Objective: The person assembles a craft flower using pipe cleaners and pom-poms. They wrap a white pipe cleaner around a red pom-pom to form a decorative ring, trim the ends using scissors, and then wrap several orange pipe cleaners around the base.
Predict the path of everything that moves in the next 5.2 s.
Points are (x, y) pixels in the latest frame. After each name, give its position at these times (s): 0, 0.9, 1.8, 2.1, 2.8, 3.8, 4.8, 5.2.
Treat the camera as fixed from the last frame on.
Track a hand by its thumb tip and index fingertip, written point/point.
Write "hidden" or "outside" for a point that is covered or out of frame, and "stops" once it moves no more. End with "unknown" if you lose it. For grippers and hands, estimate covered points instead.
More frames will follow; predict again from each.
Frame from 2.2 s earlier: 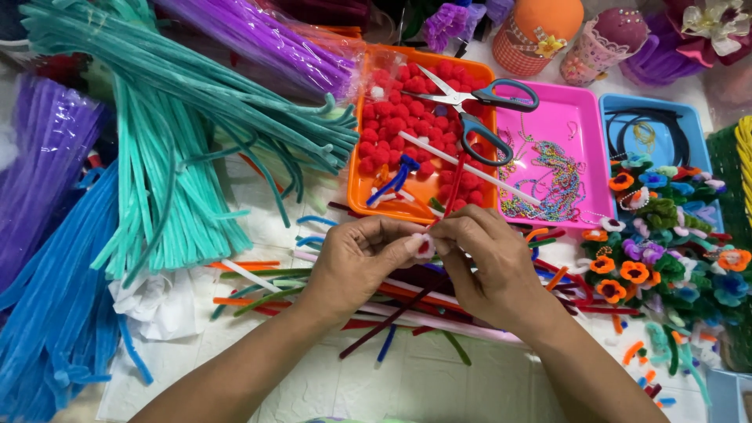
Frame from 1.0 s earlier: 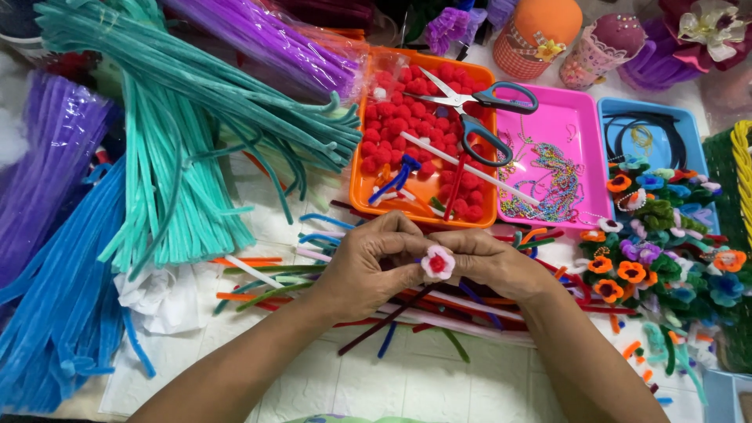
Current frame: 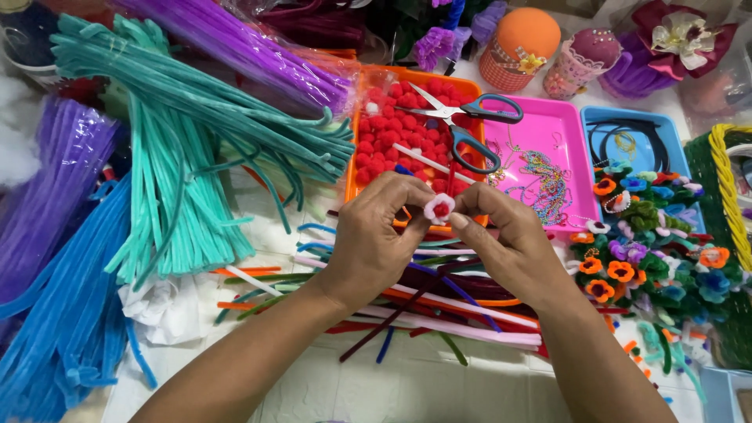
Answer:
pink pipe-cleaner flower with red center: (439, 209) (438, 208) (432, 221) (433, 225) (438, 219) (435, 209) (435, 209) (415, 181)
left hand: (439, 208)/(438, 207) (435, 213)/(440, 202) (426, 233)/(439, 210) (428, 238)/(439, 214) (435, 226)/(443, 213) (432, 199)/(441, 200) (443, 221)/(444, 205) (425, 192)/(425, 189)
right hand: (452, 218)/(447, 219) (445, 220)/(448, 227) (446, 228)/(448, 237) (448, 231)/(451, 240) (458, 234)/(451, 240) (468, 197)/(453, 192) (446, 227)/(421, 224) (451, 209)/(427, 199)

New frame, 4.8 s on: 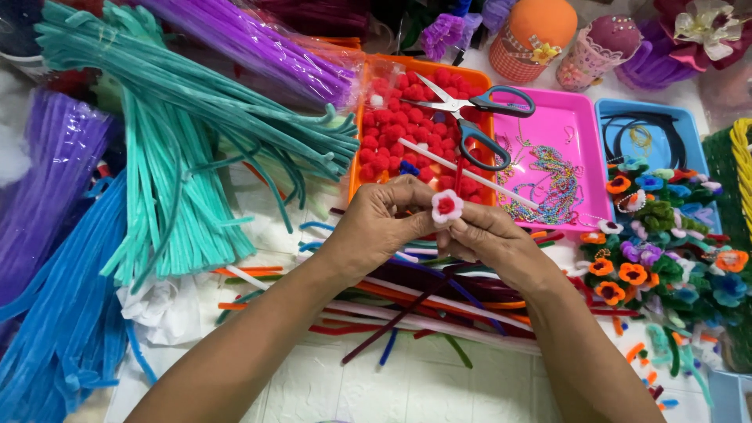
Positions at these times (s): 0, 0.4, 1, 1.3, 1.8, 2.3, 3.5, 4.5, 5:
pink pipe-cleaner flower with red center: (445, 206) (426, 177) (416, 172) (413, 172) (415, 174) (414, 175) (396, 186) (388, 196) (384, 200)
short red pipe cleaner: (459, 176) (459, 176) (459, 176) (459, 176) (459, 176) (459, 176) (494, 190) hidden hidden
maroon pipe cleaner: (397, 316) (397, 316) (397, 316) (397, 316) (397, 316) (397, 316) (397, 316) (404, 309) (455, 269)
left hand: (454, 219)/(455, 203) (436, 189)/(436, 186) (428, 182)/(422, 181) (427, 182)/(423, 180) (426, 184)/(421, 183) (428, 185)/(422, 183) (416, 194)/(420, 181) (429, 222)/(435, 203) (434, 286)/(453, 283)
right hand: (456, 224)/(429, 221) (462, 207)/(437, 195) outside (720, 360)/(717, 369) (616, 376)/(614, 378) (684, 414)/(680, 413) (510, 223)/(481, 209) (456, 271)/(457, 267) (506, 256)/(492, 253)

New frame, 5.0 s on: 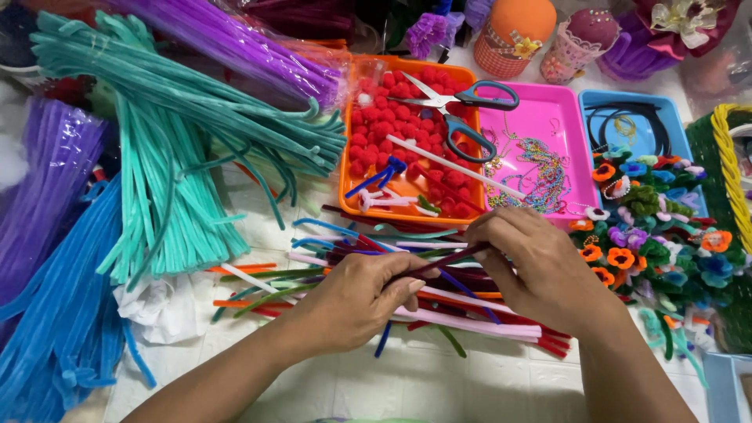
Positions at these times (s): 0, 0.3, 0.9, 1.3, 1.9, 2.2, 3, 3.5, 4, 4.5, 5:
maroon pipe cleaner: (439, 262) (441, 265) (433, 246) (407, 239) hidden hidden hidden hidden hidden hidden hidden
pile of assorted pipe cleaners: (432, 289) (432, 289) (432, 289) (432, 289) (432, 289) (401, 276) (394, 266) (395, 267) (395, 272) (386, 275) (383, 276)
left hand: (417, 279)/(437, 275) (412, 271)/(419, 267) (383, 241)/(384, 209) (361, 242)/(355, 232) (371, 264)/(369, 243) (366, 255)/(362, 244) (364, 292)/(356, 285) (365, 280)/(372, 265) (367, 277)/(360, 272) (357, 285)/(355, 272) (360, 270)/(357, 260)
right hand: (485, 247)/(472, 245) (484, 269)/(474, 283) (497, 266)/(494, 265) (474, 253)/(478, 251) (483, 264)/(468, 236) (436, 273)/(439, 266) (428, 267)/(429, 258) (424, 268)/(426, 263) (428, 256)/(424, 251) (411, 282)/(403, 281) (407, 297)/(408, 289)

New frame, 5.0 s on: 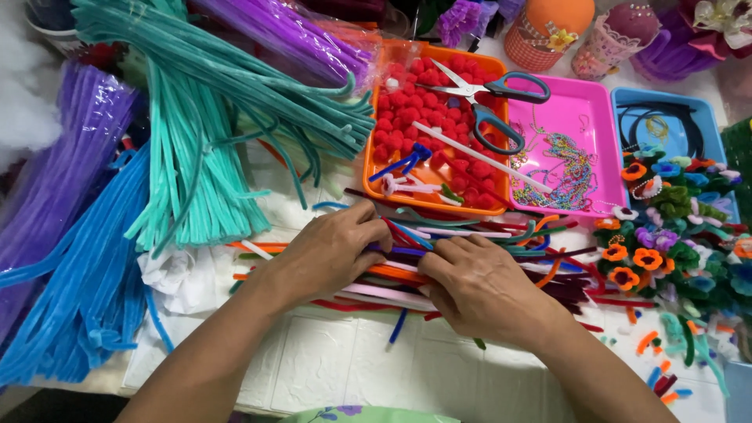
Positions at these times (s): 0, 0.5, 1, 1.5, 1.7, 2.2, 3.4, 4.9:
pile of assorted pipe cleaners: (407, 264) (406, 264) (409, 269) (410, 271) (417, 276) (431, 279) stops
orange pipe cleaner: hidden hidden hidden (406, 255) (436, 236) (709, 165) (525, 207) (502, 202)
white plastic stick: (482, 156) (482, 156) (482, 156) (482, 156) (482, 156) (482, 156) (448, 169) (435, 202)
left hand: (381, 258)/(380, 247) (383, 260)/(379, 255) (392, 251)/(388, 249) (381, 251)/(382, 250) (381, 254)/(383, 257) (366, 257)/(365, 260) (452, 191)/(461, 187) (438, 197)/(448, 199)
right hand: (428, 288)/(430, 279) (439, 273)/(440, 272) (423, 266)/(433, 268) (436, 261)/(431, 264) (449, 252)/(446, 254) (697, 168)/(696, 177) (517, 215)/(530, 219) (516, 205)/(492, 199)

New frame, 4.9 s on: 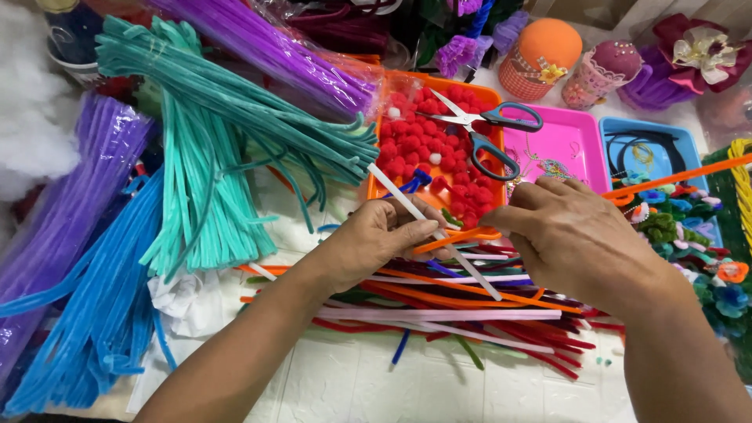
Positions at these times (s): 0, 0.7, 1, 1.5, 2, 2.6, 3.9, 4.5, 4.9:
orange pipe cleaner: (499, 229) (486, 238) (497, 231) (511, 221) (509, 244) (482, 233) (498, 247) (477, 232) (486, 241)
white plastic stick: (435, 231) (456, 243) (438, 205) (438, 174) (471, 238) (432, 210) (445, 207) (425, 192) (445, 202)
left hand: (437, 225)/(447, 227) (459, 262)/(460, 235) (463, 227)/(462, 209) (480, 216)/(492, 208) (496, 270)/(504, 252) (483, 221)/(476, 210) (482, 242)/(485, 234) (472, 221)/(471, 214) (475, 235)/(477, 226)
right hand: (512, 232)/(489, 225) (503, 237)/(494, 240) (513, 250)/(478, 253) (504, 234)/(484, 230) (522, 229)/(518, 245) (467, 264)/(491, 279) (531, 250)/(548, 277) (469, 269)/(465, 285) (509, 235)/(487, 228)

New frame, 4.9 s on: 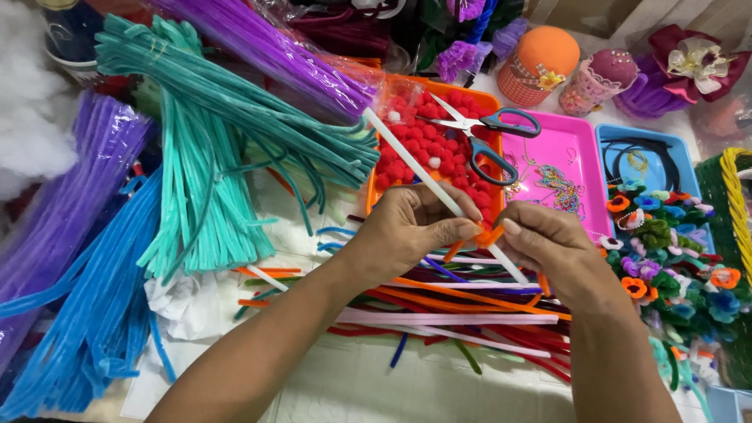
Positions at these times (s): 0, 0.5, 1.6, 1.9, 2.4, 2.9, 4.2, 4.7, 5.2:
orange pipe cleaner: (485, 237) (467, 217) (473, 200) (476, 207) (460, 223) (446, 236) (474, 283) (468, 297) hidden
white plastic stick: (445, 197) (421, 175) (415, 199) (421, 225) (496, 161) (447, 242) (455, 277) (497, 287) (410, 243)
left hand: (475, 230)/(477, 221) (466, 206)/(461, 204) (464, 206)/(452, 192) (472, 216)/(484, 186) (474, 230)/(477, 206) (461, 212)/(452, 200) (450, 275)/(446, 273) (452, 288)/(445, 282) (410, 244)/(410, 240)
right hand: (507, 231)/(485, 225) (489, 247)/(490, 267) (470, 222)/(447, 222) (474, 232)/(468, 241) (466, 245)/(452, 260) (466, 242)/(456, 239) (523, 264)/(496, 261) (465, 303)/(471, 298) (558, 293)/(579, 298)

